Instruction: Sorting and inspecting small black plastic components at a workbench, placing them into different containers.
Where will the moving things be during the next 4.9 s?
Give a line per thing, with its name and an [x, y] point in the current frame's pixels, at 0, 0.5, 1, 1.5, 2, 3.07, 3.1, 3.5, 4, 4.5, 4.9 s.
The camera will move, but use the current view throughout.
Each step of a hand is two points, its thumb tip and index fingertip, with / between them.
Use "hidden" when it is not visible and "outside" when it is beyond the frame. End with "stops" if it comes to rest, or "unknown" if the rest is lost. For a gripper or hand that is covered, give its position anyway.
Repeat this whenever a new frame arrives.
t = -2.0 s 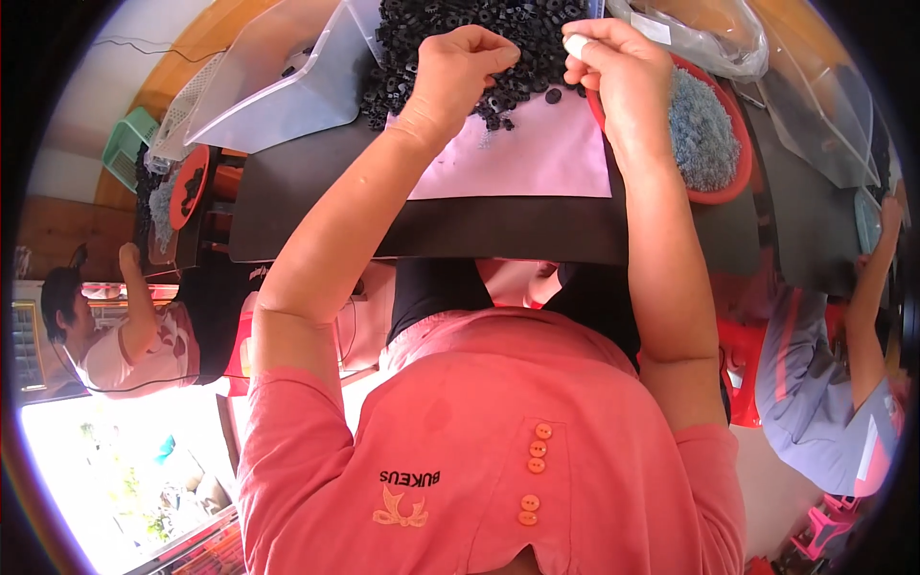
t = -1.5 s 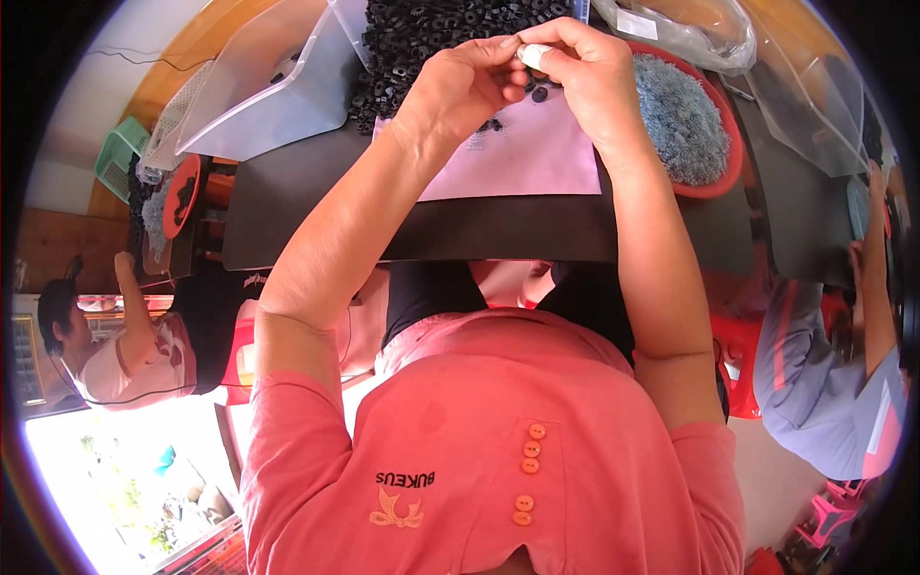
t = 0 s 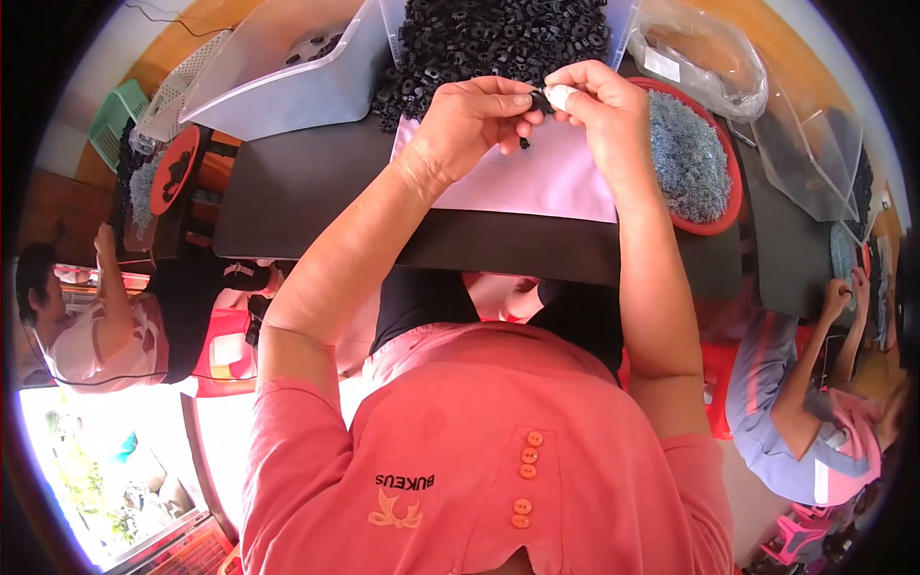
small black plastic clip piece: [539, 101] [531, 104] [454, 54] [482, 68] [479, 70] [507, 86] [508, 86] [508, 91] [506, 95] [500, 103] [495, 96]
left hand: [517, 93]/[531, 93] [522, 99]/[526, 99] [444, 57]/[456, 61] [474, 71]/[483, 76] [463, 68]/[471, 70] [501, 85]/[505, 88] [501, 86]/[506, 89] [507, 92]/[508, 90] [501, 99]/[500, 96] [496, 111]/[494, 106] [489, 103]/[488, 97]
right hand: [559, 91]/[551, 83] [549, 99]/[540, 89] [549, 110]/[547, 103] [535, 145]/[541, 137] [482, 135]/[478, 128] [520, 74]/[511, 75] [521, 75]/[512, 75] [522, 80]/[514, 81] [522, 91]/[513, 87] [515, 100]/[506, 97] [507, 98]/[497, 91]

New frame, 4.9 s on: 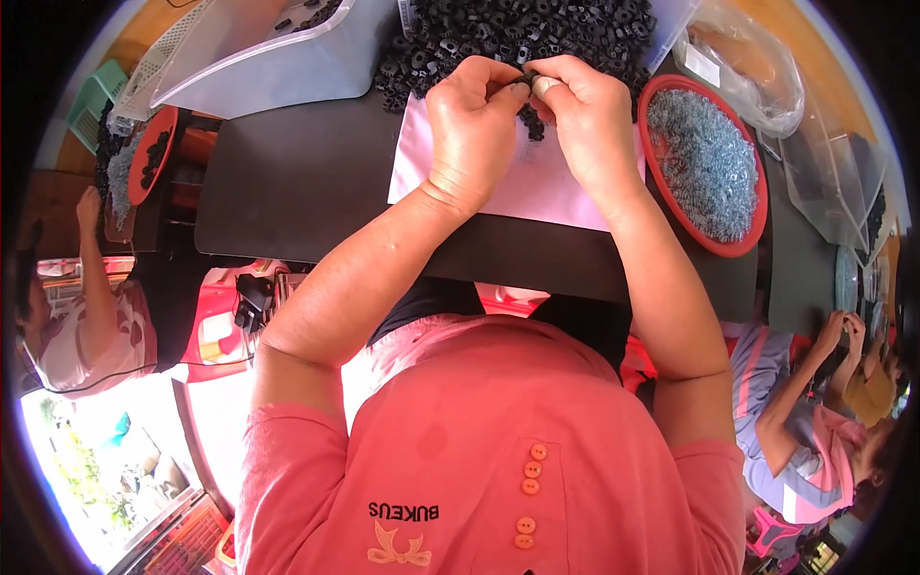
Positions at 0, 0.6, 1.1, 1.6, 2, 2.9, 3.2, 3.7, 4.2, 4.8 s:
small black plastic clip piece: [526, 81] [533, 91] [534, 77] [548, 76] [537, 80] hidden hidden hidden hidden hidden
tiny metal spring: hidden hidden hidden hidden hidden hidden hidden [601, 65] [630, 57] [616, 65]
left hand: [518, 89]/[517, 80] [526, 97]/[523, 92] [527, 80]/[526, 79] [531, 74]/[535, 80] [520, 70]/[524, 79] [541, 124]/[542, 112] [541, 117]/[541, 110] [588, 57]/[584, 67] [550, 107]/[554, 93] [557, 56]/[553, 61]
right hand: [541, 85]/[528, 75] [542, 102]/[546, 98] [546, 79]/[540, 68] [542, 93]/[558, 72] [525, 97]/[542, 81] [641, 60]/[639, 52] [640, 60]/[637, 51] [619, 64]/[608, 54] [640, 57]/[635, 53] [634, 66]/[622, 53]

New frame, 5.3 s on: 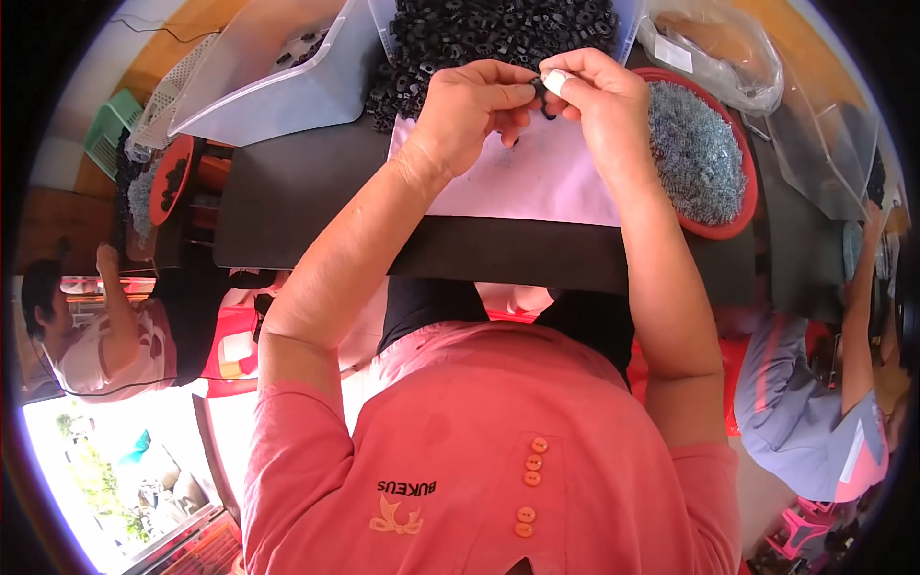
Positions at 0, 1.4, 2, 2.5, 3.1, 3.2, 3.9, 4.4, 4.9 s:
small black plastic clip piece: [538, 88] [486, 61] [477, 54] [495, 64] [513, 74] [520, 80] [517, 87] stops
left hand: [527, 85]/[532, 84] [481, 67]/[483, 67] [466, 58]/[473, 57] [488, 65]/[494, 65] [505, 74]/[510, 69] [513, 81]/[519, 76] [513, 88]/[516, 82] [518, 98]/[518, 95] [515, 98]/[514, 92]
right hand: [553, 74]/[546, 67] [530, 145]/[526, 136] [463, 125]/[452, 117] [484, 140]/[485, 134] [541, 73]/[540, 70] [547, 74]/[541, 74] [532, 81]/[530, 76] [536, 88]/[537, 83] [532, 96]/[534, 92]

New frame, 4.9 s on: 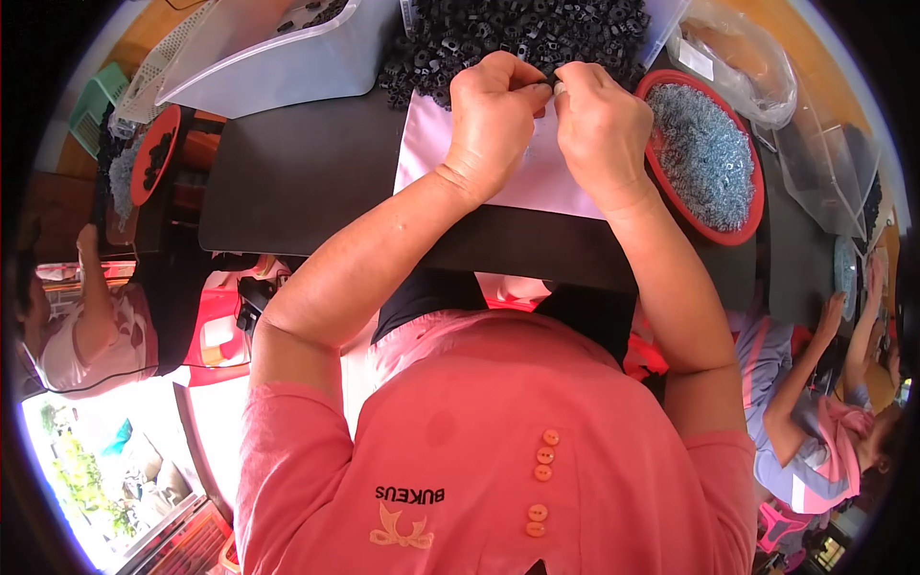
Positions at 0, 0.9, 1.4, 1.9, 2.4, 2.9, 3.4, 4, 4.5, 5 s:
left hand: [543, 88]/[541, 82] [545, 67]/[546, 75] outside [548, 120]/[564, 114] [581, 50]/[579, 63] [511, 100]/[534, 92] [516, 98]/[530, 92] [527, 104]/[535, 97] [528, 104]/[544, 96] [521, 107]/[536, 97]
right hand: [562, 89]/[565, 85] [537, 90]/[558, 72] [640, 46]/[643, 34] [646, 50]/[647, 39] [607, 63]/[595, 54] [602, 61]/[599, 41] [601, 65]/[592, 51] stops

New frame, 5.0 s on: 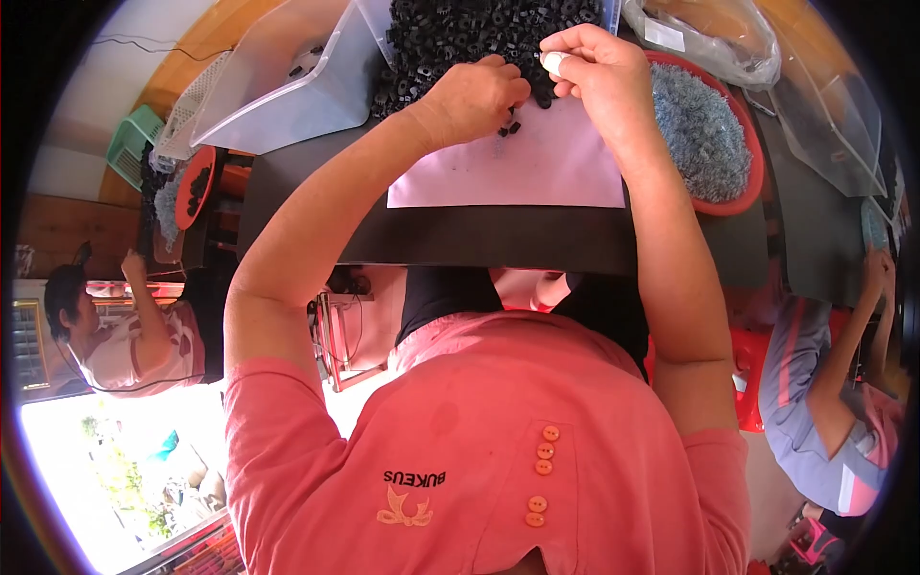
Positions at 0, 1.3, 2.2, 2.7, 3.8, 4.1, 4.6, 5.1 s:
small black plastic clip piece: hidden [520, 62] [489, 56] [496, 57] [530, 88] stops
left hand: [501, 113]/[511, 101] [502, 50]/[513, 57] [475, 59]/[489, 56] [486, 61]/[497, 59] [519, 85]/[527, 85] stops
right hand: [553, 59]/[542, 48] [537, 64]/[533, 54] [532, 123]/[526, 116] [517, 102]/[517, 92] [543, 67]/[531, 50] [544, 71]/[531, 55] stops

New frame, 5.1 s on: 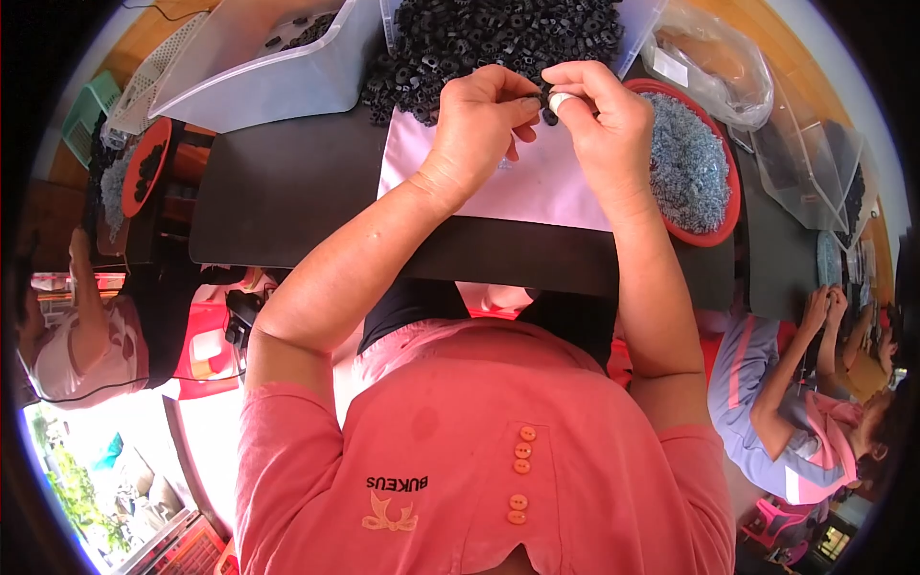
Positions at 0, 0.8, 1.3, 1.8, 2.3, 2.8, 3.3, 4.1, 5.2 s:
left hand: [534, 102]/[536, 97] [529, 102]/[526, 97] [520, 83]/[522, 83] [518, 87]/[519, 83] outside [498, 161]/[485, 144] [484, 153]/[475, 144] [443, 158]/[440, 141] [530, 78]/[527, 90]
right hand: [569, 96]/[554, 74] [556, 105]/[531, 79] [537, 99]/[550, 41] [534, 103]/[541, 82] [557, 72]/[586, 36] [607, 69]/[608, 59] [587, 78]/[586, 69] [571, 90]/[560, 75] [564, 86]/[547, 76]

